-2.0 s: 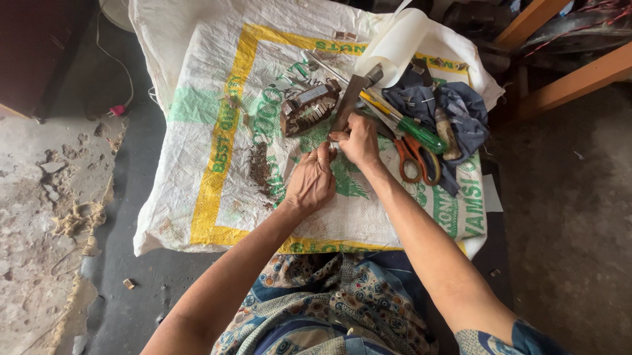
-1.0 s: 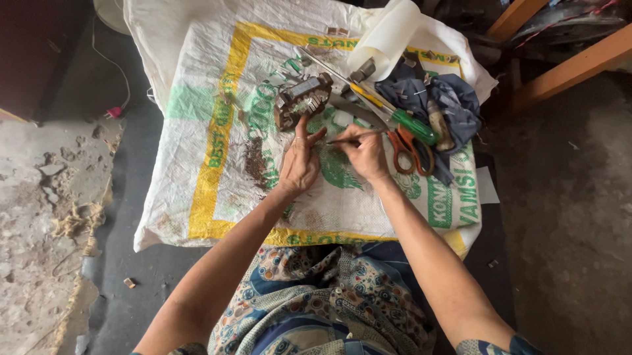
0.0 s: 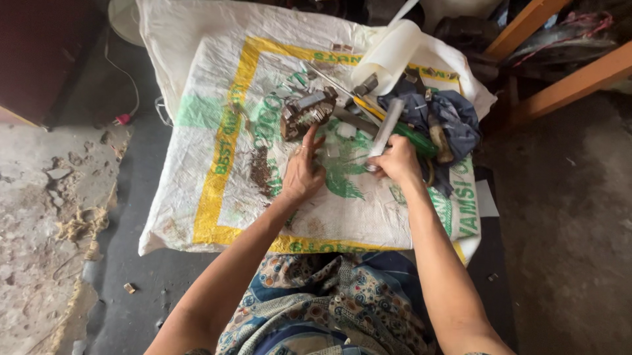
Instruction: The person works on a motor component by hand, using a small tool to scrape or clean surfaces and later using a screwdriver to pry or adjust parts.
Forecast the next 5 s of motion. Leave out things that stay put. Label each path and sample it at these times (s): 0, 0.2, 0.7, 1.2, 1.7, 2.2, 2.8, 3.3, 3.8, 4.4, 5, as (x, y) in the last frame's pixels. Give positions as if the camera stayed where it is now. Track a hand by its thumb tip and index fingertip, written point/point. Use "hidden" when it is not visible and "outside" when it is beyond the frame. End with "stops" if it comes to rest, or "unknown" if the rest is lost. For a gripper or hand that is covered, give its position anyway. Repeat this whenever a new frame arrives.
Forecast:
left hand: (313, 169)/(313, 126) (316, 168)/(315, 124) (326, 158)/(326, 135) (326, 157)/(326, 154) (328, 157)/(326, 158) (325, 159)/(325, 154) (323, 159)/(324, 155) (323, 158)/(325, 156) (322, 154)/(324, 150) (324, 159)/(325, 155) (321, 152)/(322, 152)
right hand: (371, 160)/(377, 154) (354, 149)/(355, 133) (340, 151)/(335, 153) (334, 161)/(332, 152) (335, 160)/(336, 157) (332, 169)/(331, 151) (331, 167)/(333, 157) (329, 160)/(328, 158) (330, 152)/(334, 155) (332, 154)/(331, 156) (326, 160)/(327, 162)

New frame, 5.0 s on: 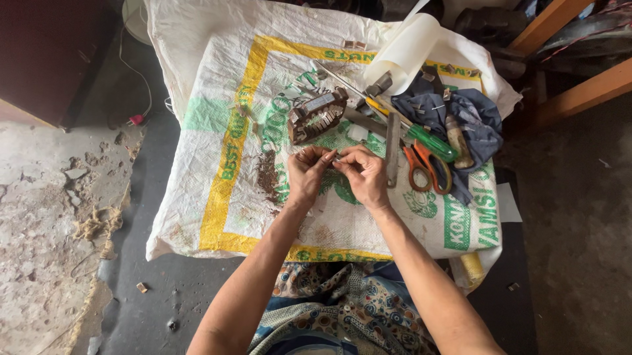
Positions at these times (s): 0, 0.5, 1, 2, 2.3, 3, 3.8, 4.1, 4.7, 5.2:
small white insulation paper piece: (336, 157) (335, 155) (319, 157) (320, 154) (320, 152) (330, 132) hidden hidden hidden hidden
left hand: (332, 154)/(333, 155) (332, 153)/(330, 154) (317, 153)/(317, 147) (316, 152)/(315, 149) (315, 153)/(315, 146) (302, 148)/(284, 125) (315, 142)/(297, 100) (315, 143)/(297, 101) (314, 141)/(299, 104) (314, 140)/(300, 107)
right hand: (337, 163)/(338, 165) (335, 163)/(338, 163) (326, 164)/(328, 166) (323, 161)/(321, 154) (323, 159)/(321, 152) (333, 134)/(331, 132) stops

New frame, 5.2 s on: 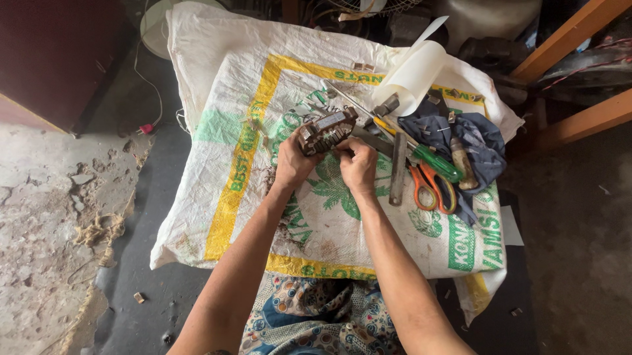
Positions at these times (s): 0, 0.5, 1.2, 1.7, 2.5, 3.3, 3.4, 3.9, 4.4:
left hand: (322, 155)/(311, 124) (322, 156)/(312, 127) (324, 154)/(314, 130) (322, 157)/(313, 145) (323, 156)/(313, 149) (324, 155)/(315, 147) (324, 156)/(314, 148) (324, 155)/(314, 151) (331, 161)/(317, 128)

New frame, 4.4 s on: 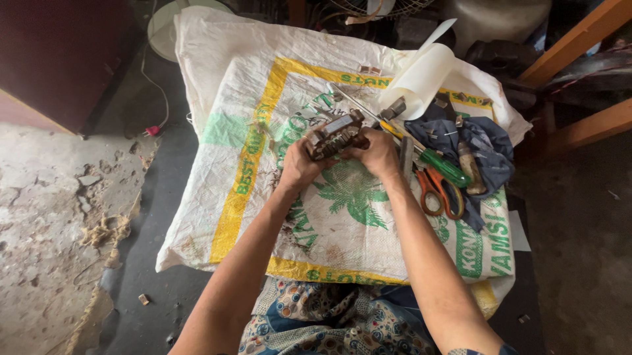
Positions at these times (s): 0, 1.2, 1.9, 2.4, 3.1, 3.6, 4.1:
left hand: (335, 162)/(322, 130) (327, 161)/(319, 154) (329, 161)/(320, 126) (332, 162)/(321, 128) (330, 161)/(320, 124) (328, 161)/(321, 128) (335, 157)/(320, 119)

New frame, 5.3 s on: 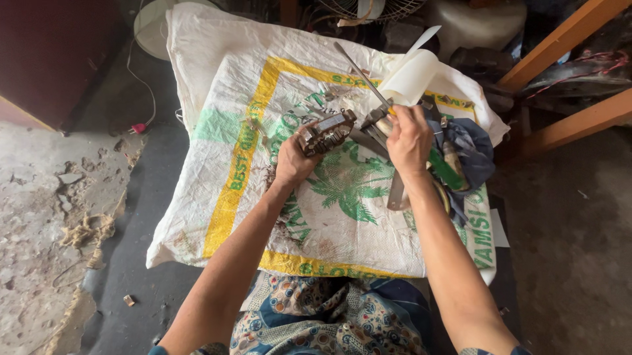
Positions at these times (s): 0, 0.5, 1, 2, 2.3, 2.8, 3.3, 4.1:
long green-handled screwdriver: (395, 115) (415, 118) (423, 177) (390, 204) (380, 205) (389, 197) (396, 194) (390, 195)
left hand: (324, 153)/(316, 122) (320, 150)/(316, 147) (321, 149)/(317, 146) (324, 149)/(317, 145) (323, 149)/(315, 149) (324, 151)/(315, 152) (322, 153)/(315, 153) (321, 157)/(310, 159)
right hand: (396, 118)/(394, 109) (412, 109)/(406, 97) (420, 178)/(405, 160) (382, 205)/(377, 185) (375, 206)/(370, 187) (379, 193)/(374, 184) (384, 187)/(375, 176) (380, 191)/(372, 181)

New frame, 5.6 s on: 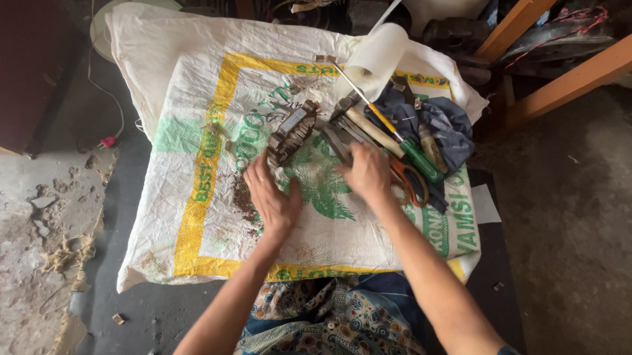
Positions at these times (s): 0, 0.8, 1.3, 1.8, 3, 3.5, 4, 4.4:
steel ruler: (338, 147) (393, 130) stops
small white insulation paper piece: hidden hidden hidden hidden (335, 165) (326, 178) (320, 170) (313, 171)
left hand: (286, 172)/(263, 145) (356, 150)/(336, 146) (358, 152)/(338, 154) (343, 159)/(340, 151) (326, 167)/(329, 161) (320, 176)/(320, 171) (319, 172)/(319, 169) (307, 167)/(309, 163)
right hand: (343, 160)/(354, 152) (368, 149)/(370, 146) (364, 153)/(367, 150) (366, 151)/(368, 151) (338, 171)/(337, 165) (322, 190)/(326, 175) (320, 174)/(321, 173) (312, 178)/(315, 170)

